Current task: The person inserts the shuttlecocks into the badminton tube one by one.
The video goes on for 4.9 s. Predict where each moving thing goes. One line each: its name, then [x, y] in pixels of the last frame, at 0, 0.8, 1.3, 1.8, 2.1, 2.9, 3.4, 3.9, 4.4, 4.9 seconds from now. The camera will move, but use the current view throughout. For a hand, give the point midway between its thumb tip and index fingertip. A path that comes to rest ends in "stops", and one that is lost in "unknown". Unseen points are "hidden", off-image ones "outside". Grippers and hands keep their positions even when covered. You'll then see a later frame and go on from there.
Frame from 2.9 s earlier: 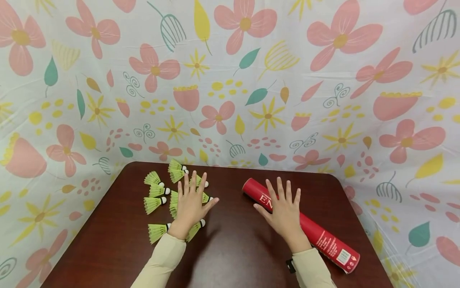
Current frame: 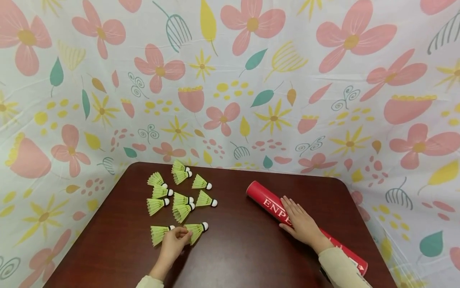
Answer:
red badminton tube: [306, 228] [305, 230] [303, 225] [298, 223] [296, 223] [284, 224] stops
yellow shuttlecock: [196, 231] [197, 231] [199, 228] [198, 212] [198, 201] [207, 197] [213, 198] [214, 199] hidden hidden
left hand: [198, 233] [200, 233] [201, 230] [197, 215] [196, 204] [208, 199] [217, 202] [221, 205] [221, 206] [210, 202]
right hand: [288, 213] [287, 216] [286, 214] [280, 213] [279, 217] [268, 220] [266, 221] [265, 222] unknown

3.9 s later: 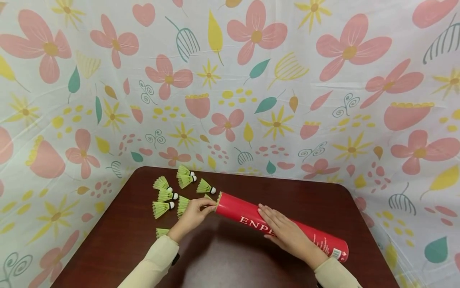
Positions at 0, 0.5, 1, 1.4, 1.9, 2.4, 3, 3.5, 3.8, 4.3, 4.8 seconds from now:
yellow shuttlecock: [161, 233] [161, 233] [161, 233] [161, 233] [161, 233] [170, 232] [173, 224] [183, 211] [189, 206] [204, 200] [212, 200]
left hand: [225, 208] [226, 209] [214, 204] [184, 205] [163, 227] [169, 231] [172, 224] [182, 211] [190, 205] [202, 198] [214, 199]

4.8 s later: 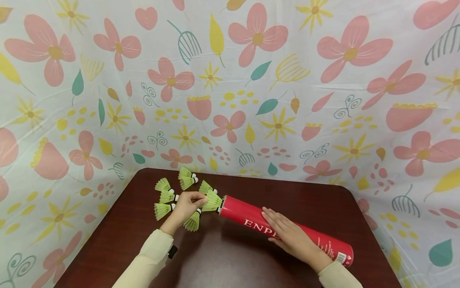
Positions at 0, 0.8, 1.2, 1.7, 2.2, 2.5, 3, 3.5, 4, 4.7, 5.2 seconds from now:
yellow shuttlecock: [193, 222] [193, 222] [193, 222] [193, 222] [193, 222] [193, 222] [193, 222] [196, 215] [193, 212] [191, 210] [200, 201]
left hand: [215, 201] [224, 205] [228, 207] [229, 206] [225, 203] [213, 202] [198, 217] [201, 221] [198, 220] [189, 214] [195, 205]

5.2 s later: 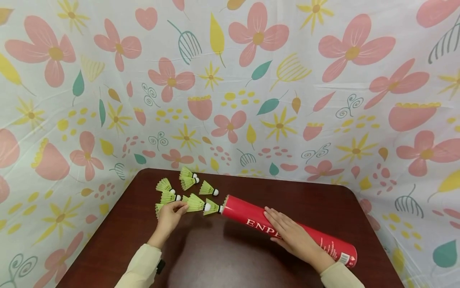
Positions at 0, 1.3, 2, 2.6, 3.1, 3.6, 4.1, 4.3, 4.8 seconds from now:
yellow shuttlecock: [198, 204] [216, 201] [219, 202] [221, 202] hidden hidden hidden hidden hidden
left hand: [196, 206] [218, 202] [223, 204] [227, 206] [228, 208] [220, 202] [213, 200] [214, 202] [215, 207]

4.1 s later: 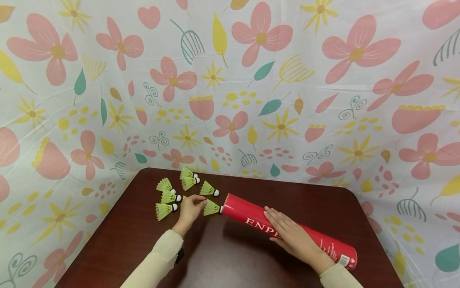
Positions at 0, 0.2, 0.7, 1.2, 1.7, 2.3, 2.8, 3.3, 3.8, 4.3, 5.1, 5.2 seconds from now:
yellow shuttlecock: [213, 208] [213, 208] [214, 209] [215, 208] [213, 203] [209, 201] [214, 201] [216, 203] [218, 204] [220, 205] stops
left hand: [214, 200] [214, 203] [216, 208] [216, 209] [212, 206] [207, 204] [211, 204] [214, 206] [219, 208] [223, 208] [227, 210] [228, 211]

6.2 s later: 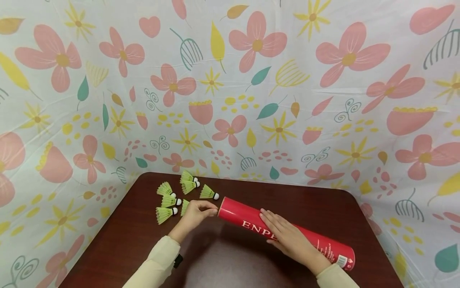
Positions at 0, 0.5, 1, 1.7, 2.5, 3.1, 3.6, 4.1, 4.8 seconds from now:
yellow shuttlecock: [185, 206] [185, 206] [185, 206] [190, 209] [190, 208] [193, 206] [198, 202] [203, 201] [211, 200]
left hand: [224, 210] [205, 203] [187, 203] [191, 208] [191, 209] [195, 206] [199, 203] [204, 201] [213, 200]

